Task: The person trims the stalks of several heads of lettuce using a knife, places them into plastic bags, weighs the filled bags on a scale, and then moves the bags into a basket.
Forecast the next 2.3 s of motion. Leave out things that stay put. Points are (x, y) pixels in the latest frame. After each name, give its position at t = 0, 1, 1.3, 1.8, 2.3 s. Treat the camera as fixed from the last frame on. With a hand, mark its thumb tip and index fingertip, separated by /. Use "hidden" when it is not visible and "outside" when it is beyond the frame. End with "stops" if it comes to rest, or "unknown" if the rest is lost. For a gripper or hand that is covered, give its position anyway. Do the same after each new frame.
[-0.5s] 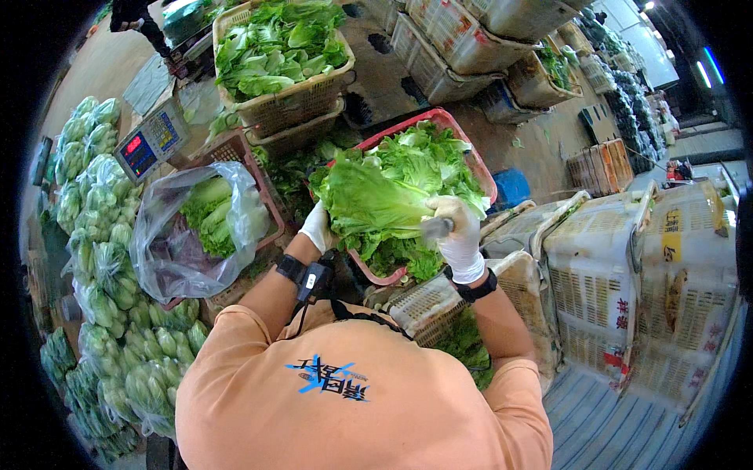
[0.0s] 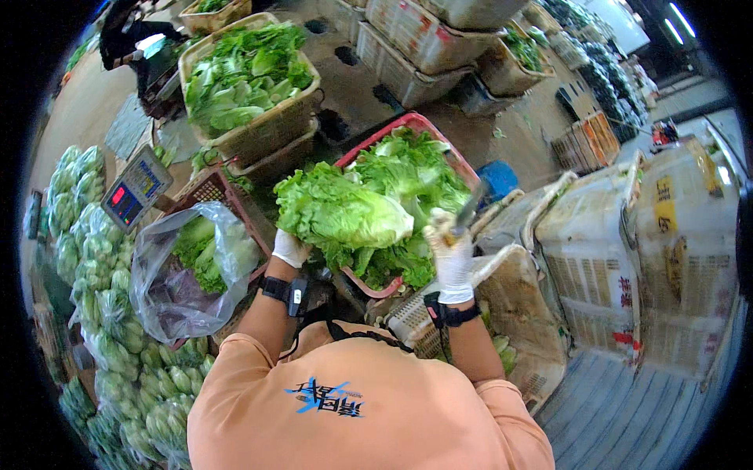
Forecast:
head of green lettuce: (344, 211) (351, 209) (336, 201) (395, 180) (367, 189)
small knife: (465, 215) (422, 194) (440, 203) (475, 222) (415, 218)
left hand: (293, 208)/(308, 200) (302, 204)/(312, 196) (281, 195)/(302, 187) (316, 179)/(326, 121) (334, 192)/(367, 181)
right hand: (425, 229)/(438, 220) (418, 208)/(429, 208) (429, 207)/(439, 210) (447, 241)/(439, 226) (401, 241)/(415, 236)

